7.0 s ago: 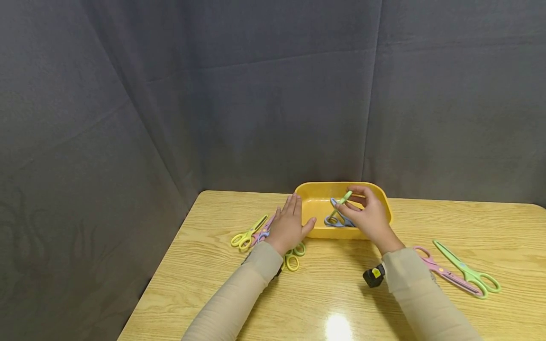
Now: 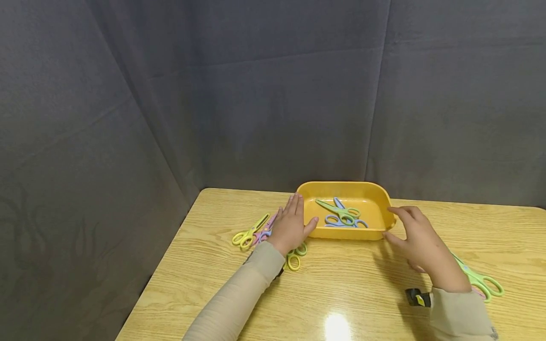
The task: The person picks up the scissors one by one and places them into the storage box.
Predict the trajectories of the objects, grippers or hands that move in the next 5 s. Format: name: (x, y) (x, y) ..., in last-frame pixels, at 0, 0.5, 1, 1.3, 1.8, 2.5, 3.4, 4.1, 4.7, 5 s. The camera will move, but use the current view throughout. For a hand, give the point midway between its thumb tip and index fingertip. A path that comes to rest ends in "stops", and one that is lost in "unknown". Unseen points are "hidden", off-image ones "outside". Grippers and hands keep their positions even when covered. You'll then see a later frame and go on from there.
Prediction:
pink scissors: (417, 267) (417, 267) (417, 267) (417, 267) (421, 256) (418, 255) (419, 251) (421, 250) (423, 241) (424, 234)
right hand: (380, 218) (391, 228) (399, 243) (402, 246) (405, 250) (408, 255) (406, 253) (405, 248) (407, 234) (407, 228)

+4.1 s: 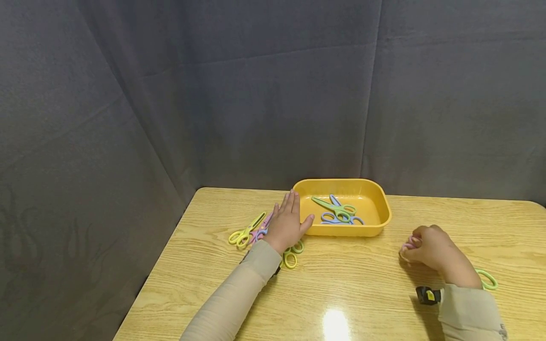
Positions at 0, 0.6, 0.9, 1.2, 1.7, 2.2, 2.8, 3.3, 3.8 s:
pink scissors: (409, 246) (411, 237) (413, 231) (413, 227) (409, 219) (404, 216) (396, 213) (387, 208) (375, 204)
right hand: (401, 244) (402, 230) (402, 224) (402, 219) (397, 211) (387, 205) (370, 201) (358, 201) (348, 200)

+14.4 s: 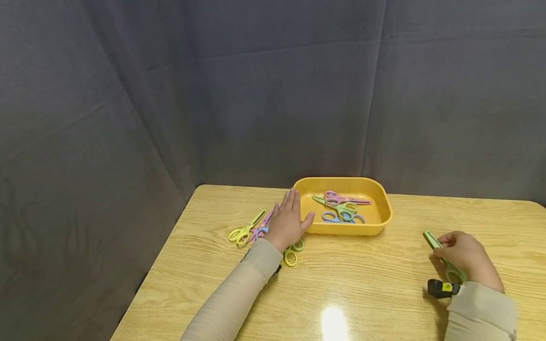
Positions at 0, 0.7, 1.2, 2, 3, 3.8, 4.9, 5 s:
light green scissors: (444, 258) (444, 255) (444, 247) (444, 233) (438, 217) (427, 206) (405, 199) (402, 199)
right hand: (429, 243) (428, 238) (430, 227) (434, 214) (433, 202) (424, 194) (406, 191) (402, 191)

